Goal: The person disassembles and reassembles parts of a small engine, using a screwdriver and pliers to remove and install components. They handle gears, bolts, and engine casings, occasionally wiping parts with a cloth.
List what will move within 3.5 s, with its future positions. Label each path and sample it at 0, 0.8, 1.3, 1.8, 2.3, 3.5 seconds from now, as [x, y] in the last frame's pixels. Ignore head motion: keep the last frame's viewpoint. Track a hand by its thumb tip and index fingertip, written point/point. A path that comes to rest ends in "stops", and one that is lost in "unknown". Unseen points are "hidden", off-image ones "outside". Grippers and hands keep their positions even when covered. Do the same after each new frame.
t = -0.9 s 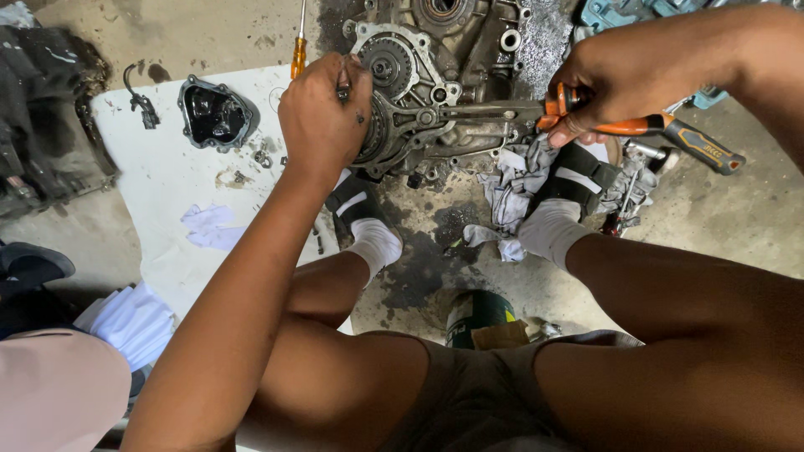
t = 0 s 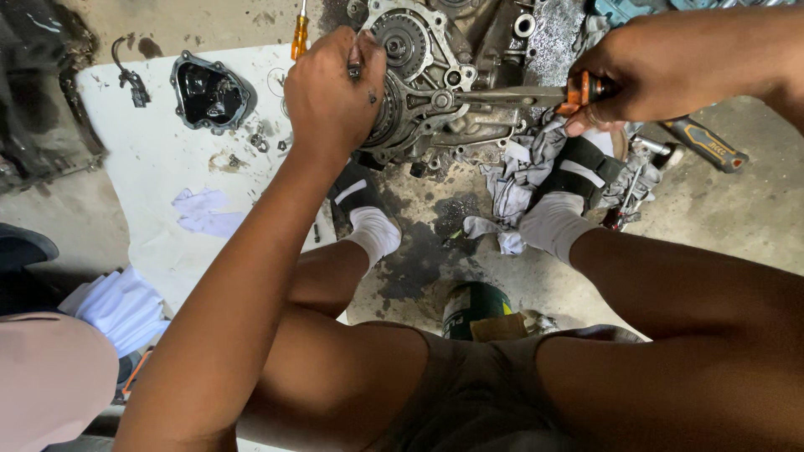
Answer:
orange-handled long-nose pliers: [559, 95] [555, 100] [549, 116] [590, 142] [542, 154] [630, 143]
left hand: [370, 39]/[354, 66] [372, 43]/[353, 68] [371, 43]/[353, 70] [366, 55]/[356, 65] [350, 64]/[340, 83] [362, 52]/[353, 50]
right hand: [578, 138]/[601, 119] [598, 138]/[614, 116] [566, 154]/[604, 134] [609, 183]/[607, 176] [547, 185]/[537, 174] [621, 169]/[616, 156]

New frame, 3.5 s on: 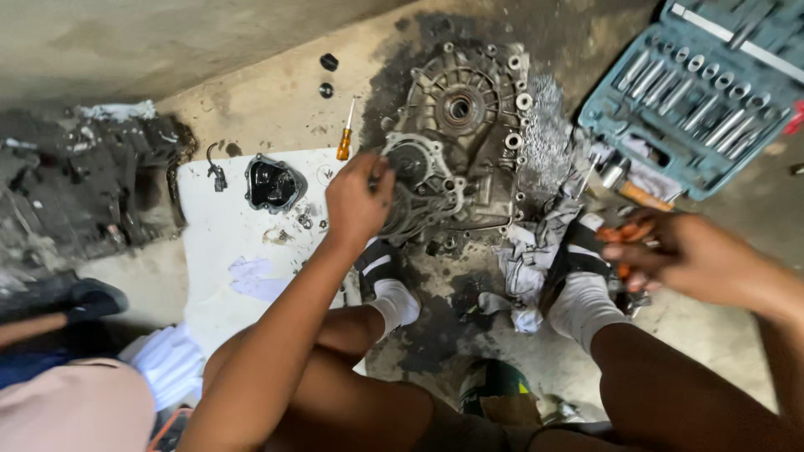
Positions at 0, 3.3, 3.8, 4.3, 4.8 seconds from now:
orange-handled long-nose pliers: [611, 239] [495, 89] [489, 83] [516, 115] [535, 216]
right hand: [603, 261]/[602, 249] [458, 129]/[468, 128] [461, 127]/[468, 127] [485, 155]/[497, 152] [519, 232]/[537, 248]

